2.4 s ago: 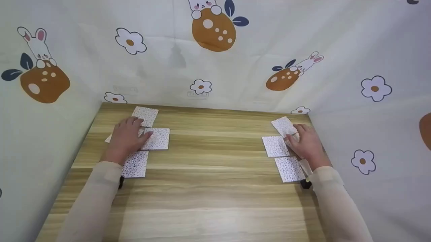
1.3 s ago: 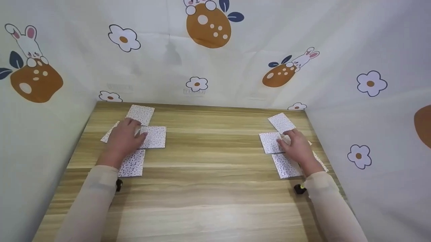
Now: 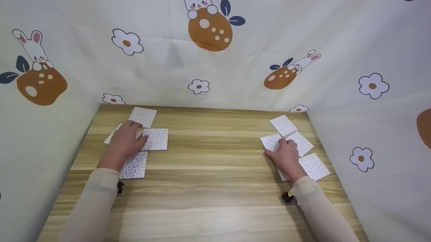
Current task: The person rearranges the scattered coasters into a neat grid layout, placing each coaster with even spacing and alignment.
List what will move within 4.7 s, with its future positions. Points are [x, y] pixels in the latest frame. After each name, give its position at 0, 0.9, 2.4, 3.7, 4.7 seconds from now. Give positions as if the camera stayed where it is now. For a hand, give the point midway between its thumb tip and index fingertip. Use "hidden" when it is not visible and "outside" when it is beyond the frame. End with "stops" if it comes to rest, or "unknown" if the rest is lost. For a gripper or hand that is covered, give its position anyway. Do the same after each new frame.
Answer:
white speckled square coaster: [273, 144] [257, 130] [245, 121] [242, 126] [242, 126]
right hand: [271, 149] [255, 136] [244, 126] [241, 131] [241, 131]

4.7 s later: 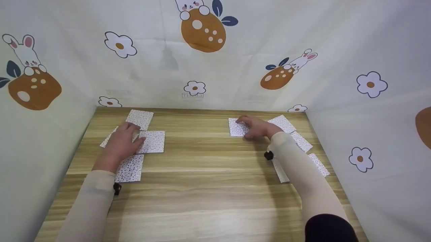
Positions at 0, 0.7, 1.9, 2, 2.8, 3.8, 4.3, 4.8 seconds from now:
white speckled square coaster: [282, 171] [282, 171] [282, 171] [282, 171] [286, 169] [279, 162] [266, 152] [251, 142]
right hand: [238, 132] [242, 130] [280, 164] [282, 166] [283, 169] [275, 165] [262, 155] [248, 144]

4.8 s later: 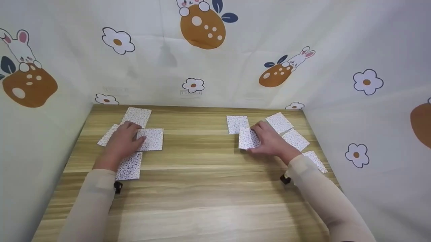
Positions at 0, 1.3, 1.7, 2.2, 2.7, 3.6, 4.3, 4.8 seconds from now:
white speckled square coaster: [251, 138] [227, 124] [221, 123] [215, 121] [213, 122] [216, 122] stops
right hand: [247, 141] [223, 128] [218, 127] [211, 124] [209, 125] [212, 125] stops

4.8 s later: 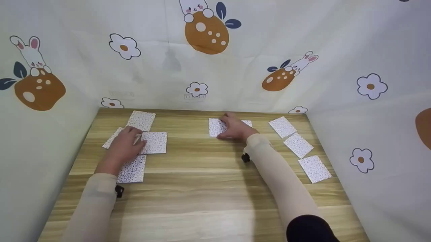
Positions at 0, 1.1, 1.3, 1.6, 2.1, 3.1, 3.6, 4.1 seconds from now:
left hand: [141, 138] [143, 137] [143, 137] [144, 138] [144, 139] [150, 144] [155, 144] [155, 145]
right hand: [216, 130] [236, 137] [238, 139] [239, 141] [235, 145] unknown

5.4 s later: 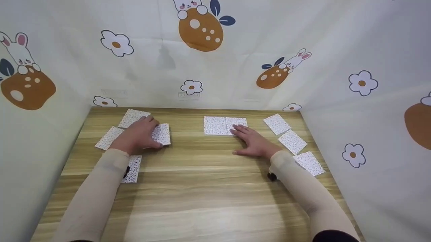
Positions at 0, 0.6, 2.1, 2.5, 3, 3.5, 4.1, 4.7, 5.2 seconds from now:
white speckled square coaster: [158, 134] [173, 130] [193, 124] stops
left hand: [158, 137] [173, 132] [193, 127] [193, 127] [193, 127] [193, 128] [194, 128] [182, 125] [152, 127]

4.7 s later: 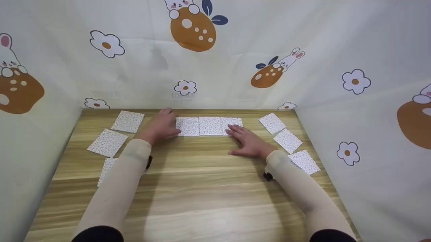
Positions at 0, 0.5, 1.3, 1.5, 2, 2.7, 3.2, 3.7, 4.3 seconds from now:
white speckled square coaster: [108, 143] [108, 143] [108, 143] [108, 143] [110, 142] [111, 142] [111, 140] [116, 136] [130, 135]
left hand: [176, 126] [146, 129] [111, 138] [108, 140] [105, 143] [106, 146] [106, 146] [111, 142] [126, 139]

